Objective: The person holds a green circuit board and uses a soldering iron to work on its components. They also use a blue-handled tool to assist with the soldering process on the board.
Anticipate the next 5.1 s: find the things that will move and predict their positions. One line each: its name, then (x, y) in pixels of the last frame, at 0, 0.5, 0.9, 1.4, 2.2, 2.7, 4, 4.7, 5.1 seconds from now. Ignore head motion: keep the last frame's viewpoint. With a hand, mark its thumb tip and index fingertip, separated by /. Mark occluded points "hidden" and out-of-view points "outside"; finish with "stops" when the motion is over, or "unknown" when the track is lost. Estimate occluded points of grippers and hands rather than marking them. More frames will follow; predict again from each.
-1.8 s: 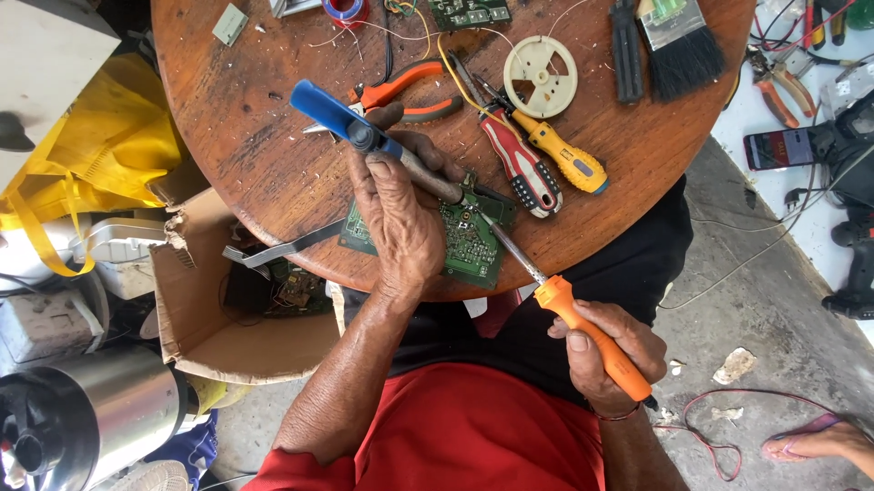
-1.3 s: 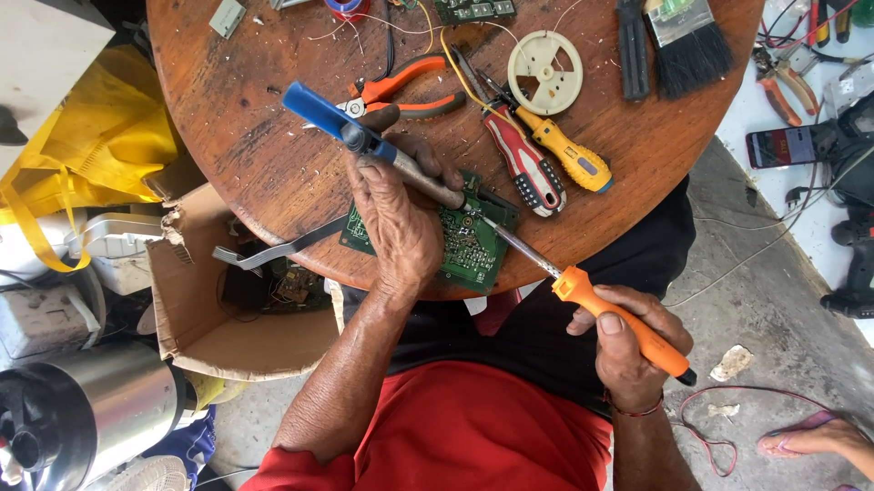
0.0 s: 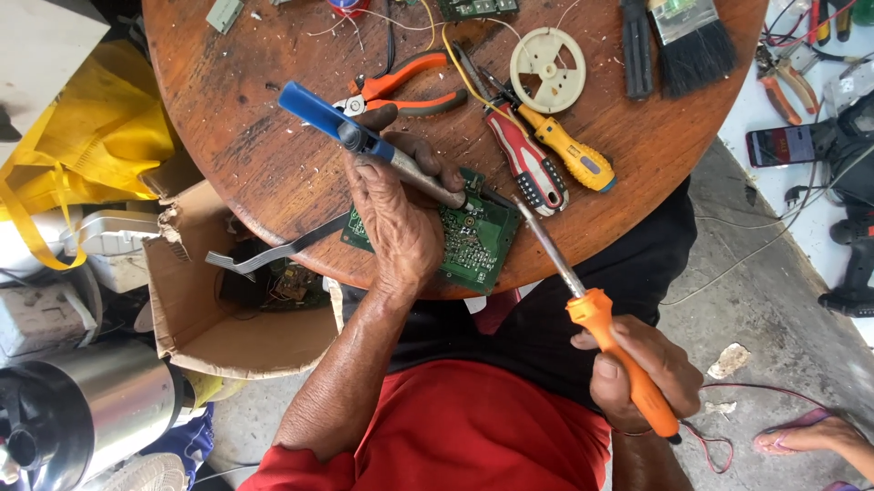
green circuit board: (440, 232) (441, 234) (444, 233) (445, 229) (442, 216) stops
orange soldering iron: (595, 316) (568, 310) (559, 322) (574, 303) (567, 328) (559, 328) (549, 326) (555, 321) (555, 322)
blue and silver desoldering pump: (374, 147) (374, 151) (376, 152) (358, 157) (350, 197) (350, 201) (337, 206) stops
left hand: (366, 160)/(388, 120) (371, 169)/(395, 125) (372, 170)/(395, 125) (349, 172)/(375, 128) (345, 213)/(367, 166) (346, 219)/(365, 168) (337, 226)/(344, 171) stops
right hand: (601, 357)/(612, 331) (583, 338)/(587, 317) (558, 358)/(573, 335) (593, 329)/(596, 307) (585, 357)/(587, 337) (574, 357)/(580, 336) (558, 360)/(565, 336) (571, 349)/(574, 328) (569, 347)/(573, 326)

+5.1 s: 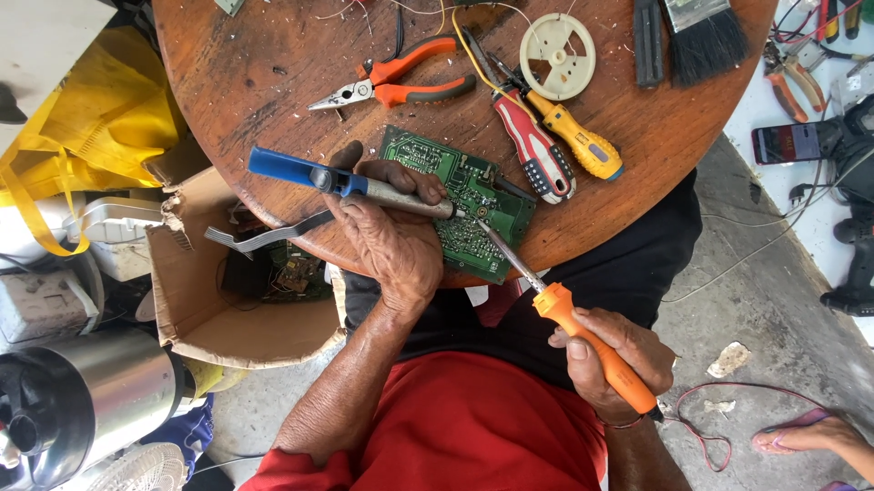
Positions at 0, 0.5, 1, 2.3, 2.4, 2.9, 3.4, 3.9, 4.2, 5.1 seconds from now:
green circuit board: (453, 198) (453, 198) (452, 212) (467, 218) stops
orange soldering iron: (561, 310) (556, 312) (558, 311) (555, 301) (558, 300) (569, 287) (570, 286) (567, 291) stops
blue and silver desoldering pump: (350, 184) (348, 185) (442, 198) (420, 200) stops
left hand: (351, 201)/(356, 151) (349, 203)/(355, 150) (449, 244)/(452, 160) (454, 241)/(407, 184) stops
right hand: (576, 335)/(580, 314) (570, 340)/(576, 319) (569, 341)/(575, 318) (565, 326)/(580, 309) (568, 325)/(582, 308) (586, 310)/(590, 292) (588, 308)/(591, 290) (583, 314)/(590, 295) (584, 315)/(591, 296) (576, 318)/(587, 299)

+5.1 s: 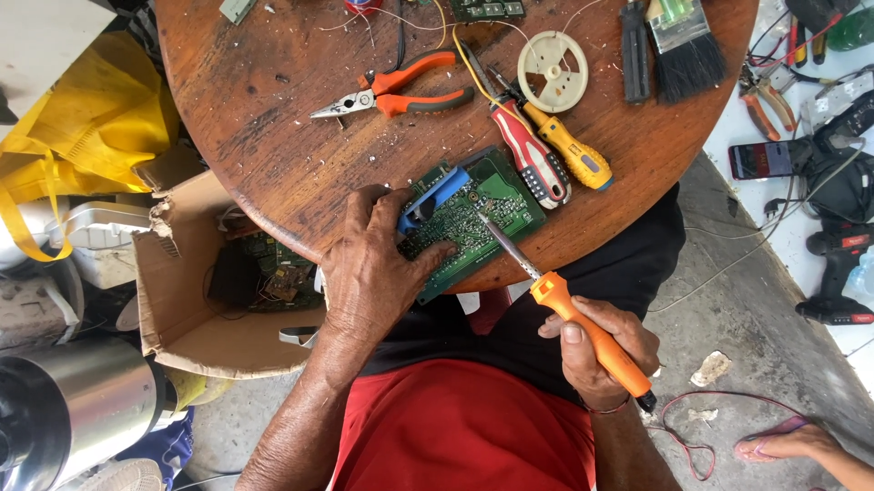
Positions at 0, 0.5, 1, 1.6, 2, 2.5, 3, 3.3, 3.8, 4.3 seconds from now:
orange soldering iron: (557, 297) (559, 300) (560, 300) (557, 298) (558, 297) (561, 295) (561, 295) (561, 296) (560, 298) (577, 310)
blue and silver desoldering pump: (423, 206) (418, 204) (378, 188) (390, 167) (388, 161) (396, 161) (398, 159) (405, 159) (421, 177) (239, 247)
left hand: (452, 248)/(407, 190) (447, 238)/(409, 192) (363, 204)/(429, 185) (421, 188)/(427, 138) (412, 185)/(426, 136) (421, 184)/(432, 135) (421, 181)/(432, 132) (430, 181)/(438, 135) (442, 188)/(446, 156) (139, 323)/(312, 248)
right hand: (571, 322)/(581, 304) (573, 323)/(583, 304) (572, 323)/(583, 304) (572, 322)/(582, 303) (571, 322)/(581, 303) (574, 320)/(584, 302) (574, 319)/(584, 300) (575, 319)/(585, 302) (576, 323)/(587, 303) (591, 337)/(600, 316)

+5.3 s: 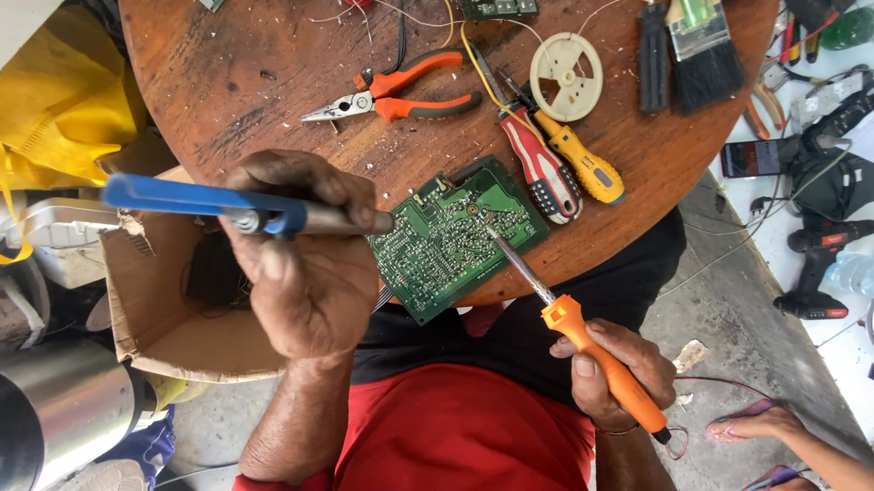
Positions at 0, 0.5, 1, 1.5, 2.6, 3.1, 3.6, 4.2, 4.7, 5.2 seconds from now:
green circuit board: (455, 240) (455, 240) (460, 241) (459, 241) (434, 207) (425, 199) (414, 202) (400, 237) (438, 237) (447, 214)
orange soldering iron: (569, 323) (575, 324) (572, 320) (563, 323) (570, 338) (567, 329) (562, 325) (558, 354) (545, 346) (527, 348)
blue and silver desoldering pump: (259, 211) (416, 215) (396, 222) (396, 227) (362, 227) (331, 217) (304, 166) (390, 117) (449, 153) (378, 270)
left hand: (270, 249)/(268, 180) (452, 239)/(403, 178) (429, 247)/(389, 207) (414, 239)/(392, 214) (392, 230)/(348, 200) (354, 226)/(329, 187) (334, 184)/(332, 172) (390, 149)/(386, 157) (444, 160)/(439, 140) (405, 283)/(371, 206)
right hand: (585, 358)/(596, 330) (594, 358)/(603, 331) (587, 356)/(596, 328) (576, 354)/(588, 333) (581, 366)/(592, 346) (580, 356)/(589, 338) (576, 353)/(586, 334) (574, 384)/(583, 361) (557, 382)/(563, 356) (537, 378)/(545, 357)

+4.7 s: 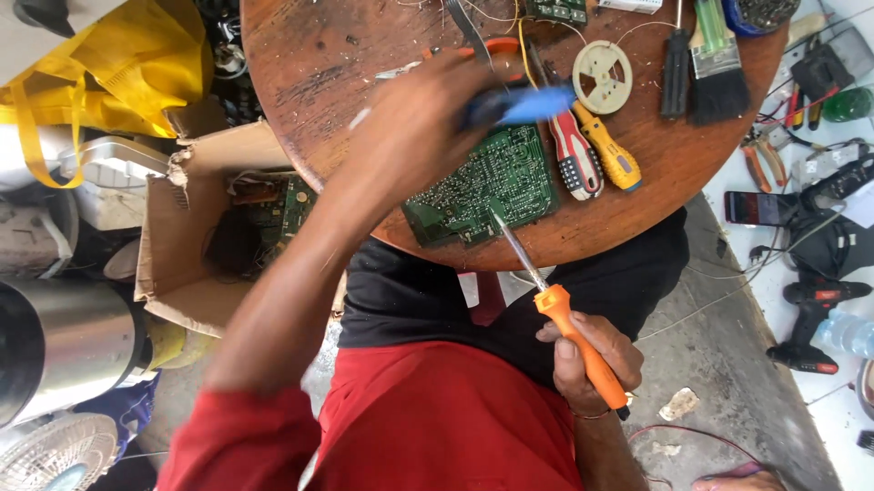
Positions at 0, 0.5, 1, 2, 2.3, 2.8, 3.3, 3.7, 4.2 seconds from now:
orange soldering iron: (557, 308) (540, 308) (525, 303) (521, 291) (525, 284) (528, 287) (528, 288) (528, 290) (515, 296)
blue and silver desoldering pump: (505, 108) (414, 222) (407, 215) (407, 204) stops
left hand: (500, 112)/(498, 96) (436, 238)/(419, 163) (427, 247)/(400, 138) (433, 242)/(391, 127) stops
right hand: (564, 342)/(573, 319) (547, 336)/(556, 318) (533, 330)/(545, 315) (526, 316)/(532, 296) (536, 308)/(534, 288) (542, 307)/(539, 287) (540, 311)/(538, 290) (537, 313)/(536, 293) (514, 321)/(519, 302)

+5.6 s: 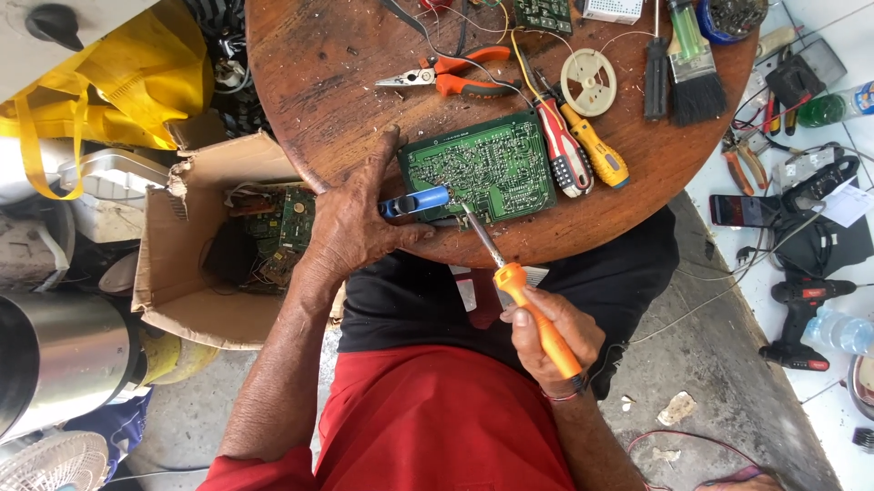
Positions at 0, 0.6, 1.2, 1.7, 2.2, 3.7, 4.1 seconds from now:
orange soldering iron: (516, 286) (534, 274) (532, 274) (531, 274) (531, 275) (549, 301) (531, 286)
blue and silver desoldering pump: (406, 203) (407, 201) (355, 185) (360, 161) (407, 154) (307, 174) (336, 166)
left hand: (430, 236)/(395, 130) (432, 236)/(396, 129) (342, 190)/(387, 192) (339, 167)/(383, 148) (432, 167)/(431, 131) (286, 177)/(317, 163) (324, 190)/(341, 133)
right hand: (519, 310)/(523, 291) (554, 293)/(549, 272) (550, 294)/(547, 273) (548, 294)/(546, 272) (547, 295)/(545, 274) (562, 326)/(562, 305) (543, 310)/(547, 289)

